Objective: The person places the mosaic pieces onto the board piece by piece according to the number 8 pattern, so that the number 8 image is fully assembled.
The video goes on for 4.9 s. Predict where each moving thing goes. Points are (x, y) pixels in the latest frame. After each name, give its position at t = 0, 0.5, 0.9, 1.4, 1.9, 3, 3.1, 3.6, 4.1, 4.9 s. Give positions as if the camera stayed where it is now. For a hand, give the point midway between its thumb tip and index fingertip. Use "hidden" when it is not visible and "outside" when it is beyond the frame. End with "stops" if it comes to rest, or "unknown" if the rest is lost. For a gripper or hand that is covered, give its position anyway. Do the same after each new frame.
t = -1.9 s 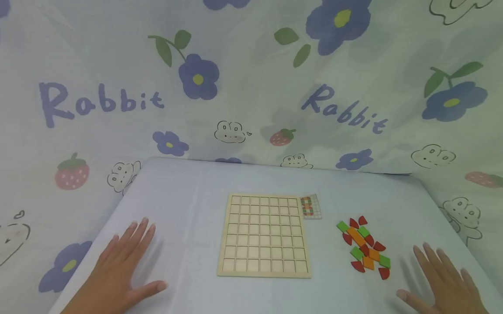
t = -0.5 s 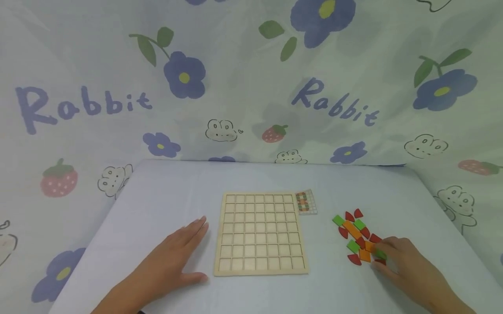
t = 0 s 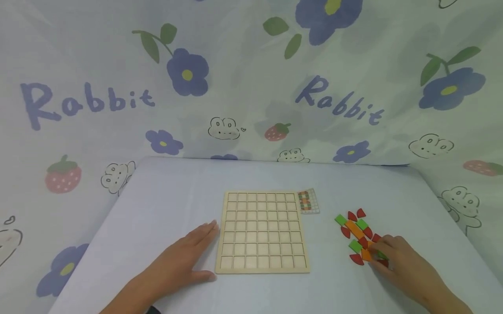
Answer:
orange square tile: (366, 255) (367, 255) (366, 256) (350, 238) (307, 213) (261, 196) stops
right hand: (363, 263) (363, 264) (363, 264) (346, 247) (303, 218) (256, 199) (256, 199) (256, 198) (258, 199) (337, 226)

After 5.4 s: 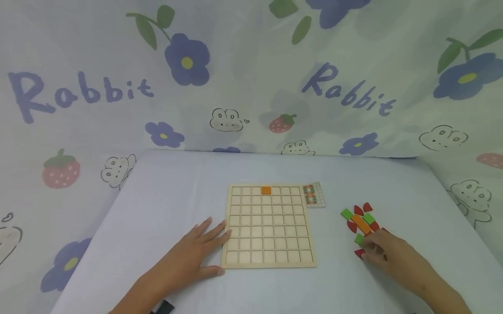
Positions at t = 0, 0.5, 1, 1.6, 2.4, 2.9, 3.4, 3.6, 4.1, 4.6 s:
red quarter-circle tile: (359, 253) (360, 253) (361, 258) (363, 254) (356, 249) (311, 207) (279, 188) (276, 188) stops
right hand: (356, 256) (356, 260) (357, 261) (356, 260) (354, 253) (308, 210) (276, 189) (273, 189) stops

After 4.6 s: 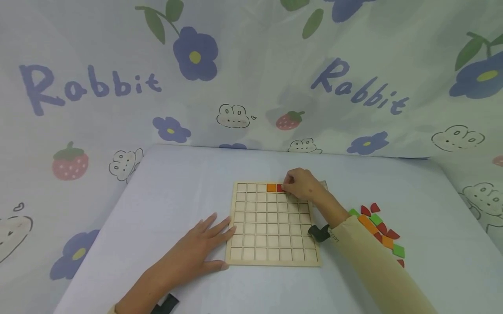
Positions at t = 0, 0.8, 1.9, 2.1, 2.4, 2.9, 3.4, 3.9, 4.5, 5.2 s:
right hand: (276, 187) (287, 189) (368, 253) (380, 255) (388, 254) (396, 264) (395, 269) (396, 265) (393, 255) (394, 256)

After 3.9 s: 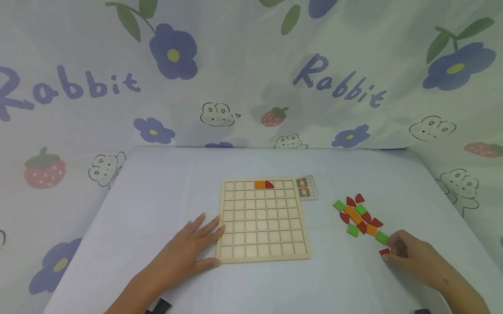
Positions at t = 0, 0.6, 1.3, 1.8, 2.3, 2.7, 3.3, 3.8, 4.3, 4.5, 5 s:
green square tile: (382, 237) (382, 238) (382, 240) (380, 239) (358, 217) (306, 196) (271, 192) stops
right hand: (380, 253) (377, 243) (378, 244) (376, 246) (353, 225) (302, 201) (264, 196) (264, 196) (265, 195) (266, 195) (288, 208)

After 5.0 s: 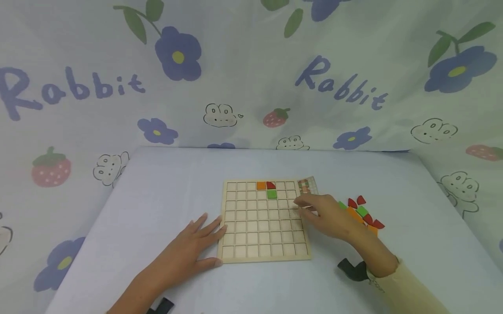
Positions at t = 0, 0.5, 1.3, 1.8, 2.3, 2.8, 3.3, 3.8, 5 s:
right hand: (289, 209) (342, 225) (353, 226) (353, 226) (357, 231) (357, 235) (354, 233) (355, 234) (360, 229)

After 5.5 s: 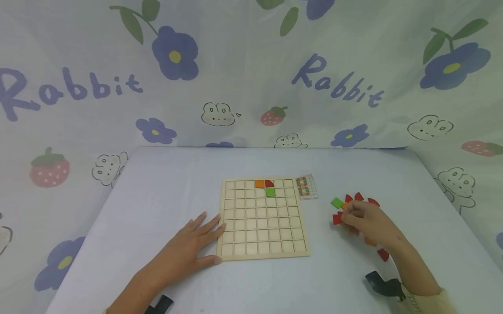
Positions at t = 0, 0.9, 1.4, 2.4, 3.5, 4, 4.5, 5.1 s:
red quarter-circle tile: (337, 219) (273, 200) stops
right hand: (334, 219) (272, 199) (269, 202) (267, 203) (306, 221) (351, 236) (368, 245) (368, 247)

